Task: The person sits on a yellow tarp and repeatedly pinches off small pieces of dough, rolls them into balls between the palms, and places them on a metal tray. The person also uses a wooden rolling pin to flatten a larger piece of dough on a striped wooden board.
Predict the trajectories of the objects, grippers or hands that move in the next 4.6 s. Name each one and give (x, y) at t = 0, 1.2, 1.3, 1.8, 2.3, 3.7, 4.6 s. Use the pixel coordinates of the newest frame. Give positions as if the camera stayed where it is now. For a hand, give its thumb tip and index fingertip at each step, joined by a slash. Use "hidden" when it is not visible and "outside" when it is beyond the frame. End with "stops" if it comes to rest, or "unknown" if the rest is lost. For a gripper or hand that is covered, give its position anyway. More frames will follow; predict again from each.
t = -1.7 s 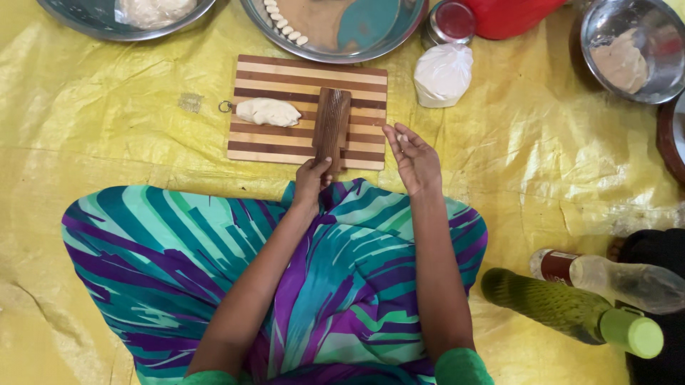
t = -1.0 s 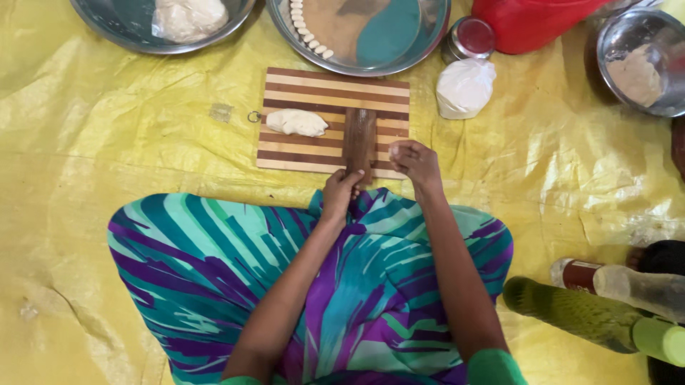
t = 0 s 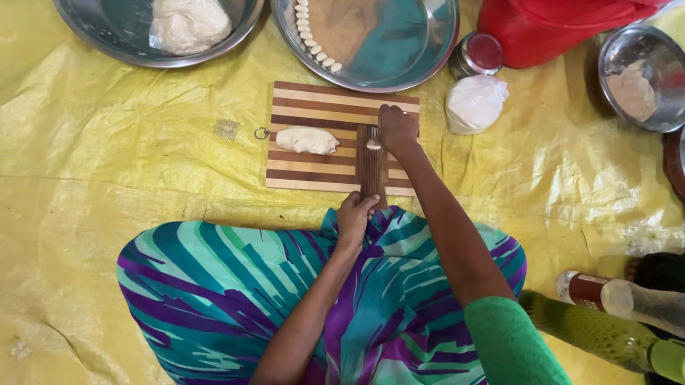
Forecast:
ridged dark wooden paddle: (371, 166) (372, 170) (372, 171) (374, 170) (372, 186) (383, 157) (383, 157)
small dough piece: (374, 144) (370, 86) (364, 76) (350, 74) stops
left hand: (375, 196)/(372, 205) (376, 207)/(344, 200) (373, 203)/(339, 200) (377, 198)/(344, 195) (371, 201)/(357, 195) (328, 182)/(336, 150) (330, 177)/(337, 151)
right hand: (375, 140)/(387, 119) (384, 78)/(379, 80) (375, 71)/(373, 71) (360, 74)/(359, 70) (350, 119)/(348, 116) (343, 158)/(340, 151) (338, 171)/(342, 158)

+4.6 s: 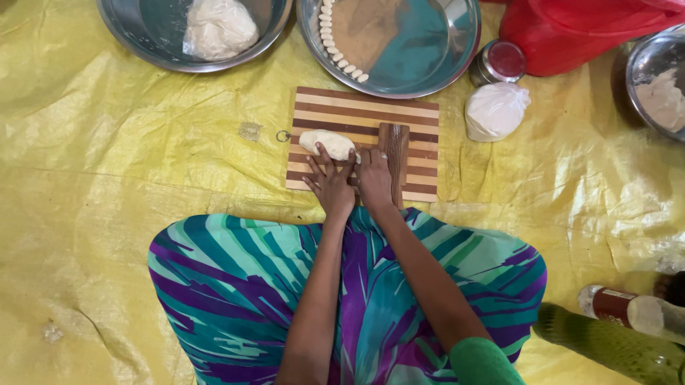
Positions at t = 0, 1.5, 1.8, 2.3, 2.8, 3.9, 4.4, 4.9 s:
small dough piece: (358, 158) hidden hidden hidden hidden (498, 200) (466, 146) (470, 181)
left hand: (349, 177)/(356, 152) (367, 228)/(386, 192) (356, 262)/(375, 213) (429, 254)/(430, 196) (522, 177)/(464, 105) (500, 174)/(453, 119) (489, 157)/(438, 97) (470, 162)/(432, 116)
right hand: (356, 172)/(360, 159) (397, 227)/(407, 202) (378, 279)/(393, 218) (520, 285)/(506, 183) (670, 279)/(598, 153) (622, 230)/(566, 132) (584, 216)/(527, 130) (570, 199)/(519, 124)

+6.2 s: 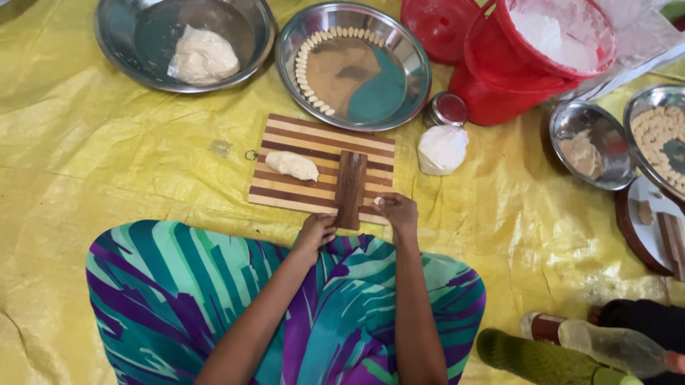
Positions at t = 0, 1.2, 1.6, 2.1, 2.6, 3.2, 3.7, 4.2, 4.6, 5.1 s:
small dough piece: (378, 201) (378, 206) (376, 198) (378, 198) (381, 195) (354, 183) (353, 184) (356, 182) (358, 177) (357, 167)
left hand: (327, 217)/(332, 217) (335, 218)/(337, 220) (338, 220)/(337, 225) (338, 220)/(337, 224) (339, 220)/(336, 227) (344, 216)/(335, 227) stops
right hand: (379, 197)/(379, 193) (376, 207)/(380, 201) (372, 198)/(375, 192) (375, 196)/(377, 193) (377, 198)/(379, 191) (350, 186)/(354, 179) (354, 192)/(361, 178) (363, 175)/(368, 162) (370, 159)/(371, 155) (364, 157)/(364, 159)

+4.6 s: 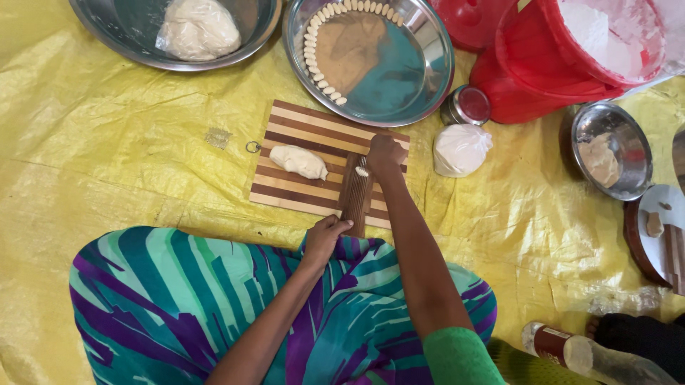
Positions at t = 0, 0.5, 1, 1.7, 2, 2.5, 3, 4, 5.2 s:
small dough piece: (362, 171) (363, 163) (366, 151) (353, 105) stops
left hand: (350, 221)/(339, 236) (349, 223)/(340, 236) (350, 225)/(344, 236) (352, 234)/(350, 241) (353, 234)/(350, 240) (353, 234)/(351, 240) (350, 230)/(345, 232) (313, 191)/(318, 161) (314, 189)/(326, 163)
right hand: (377, 153)/(379, 148) (372, 153)/(372, 154) (366, 155)/(373, 149) (360, 104)/(357, 99) (364, 104)/(356, 102) (359, 111)/(359, 103) (349, 117)/(349, 109) (326, 179)/(326, 171) (325, 183)/(328, 175)

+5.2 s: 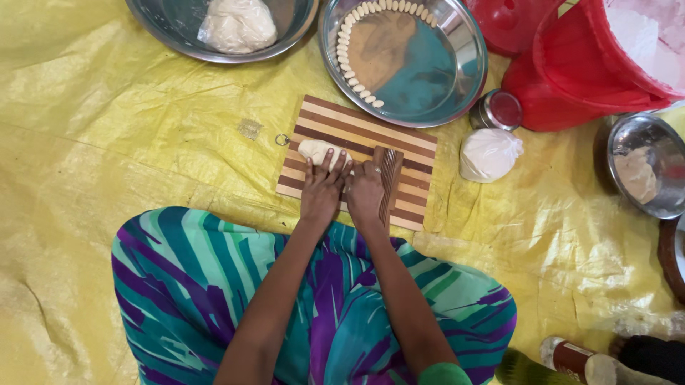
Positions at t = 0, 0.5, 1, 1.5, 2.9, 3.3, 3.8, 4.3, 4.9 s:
left hand: (338, 184)/(352, 159) (334, 195)/(353, 167) (333, 192)/(352, 167) (331, 192)/(353, 166) (361, 220)/(383, 191) (332, 233)/(351, 194) (337, 224)/(355, 187) (330, 231)/(350, 191) (339, 225)/(362, 193)
right hand: (349, 179)/(352, 171) (360, 178)/(360, 166) (351, 181)/(353, 174) (351, 180)/(353, 176) (365, 251)/(375, 197) (375, 281)/(391, 207) (400, 282)/(386, 212) (397, 283)/(387, 212) (388, 278)/(386, 211)

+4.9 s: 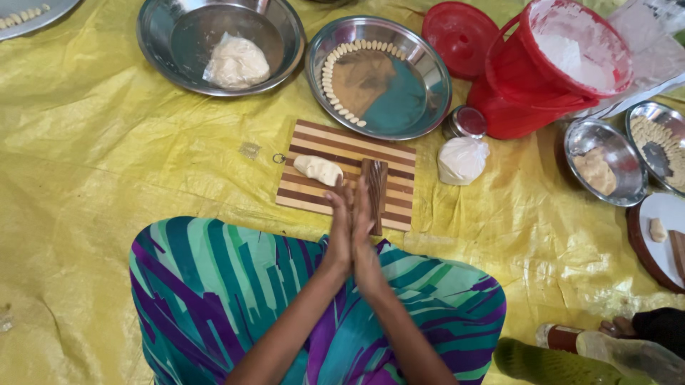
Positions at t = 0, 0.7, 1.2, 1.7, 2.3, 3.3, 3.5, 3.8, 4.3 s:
ridged dark wooden paddle: (375, 196) (375, 196) (367, 193) (365, 188) (363, 189) (362, 181) stops
small dough piece: hidden hidden (408, 214) (410, 205) (403, 207) (369, 213) (371, 218) (370, 216) hidden
left hand: (328, 203)/(347, 182) (339, 187)/(333, 165) (352, 220)/(352, 224) (353, 218)/(353, 220) (351, 220)/(352, 221) (372, 215)/(374, 211) (368, 213)/(371, 211) (365, 213)/(367, 211) (327, 179)/(329, 175)
right hand: (368, 222)/(365, 181) (374, 216)/(357, 198) (430, 205)/(409, 204) (413, 208)/(406, 199) (410, 208)/(407, 200) (372, 213)/(376, 208) (374, 218)/(372, 205) (371, 213)/(371, 209) (356, 175)/(361, 175)

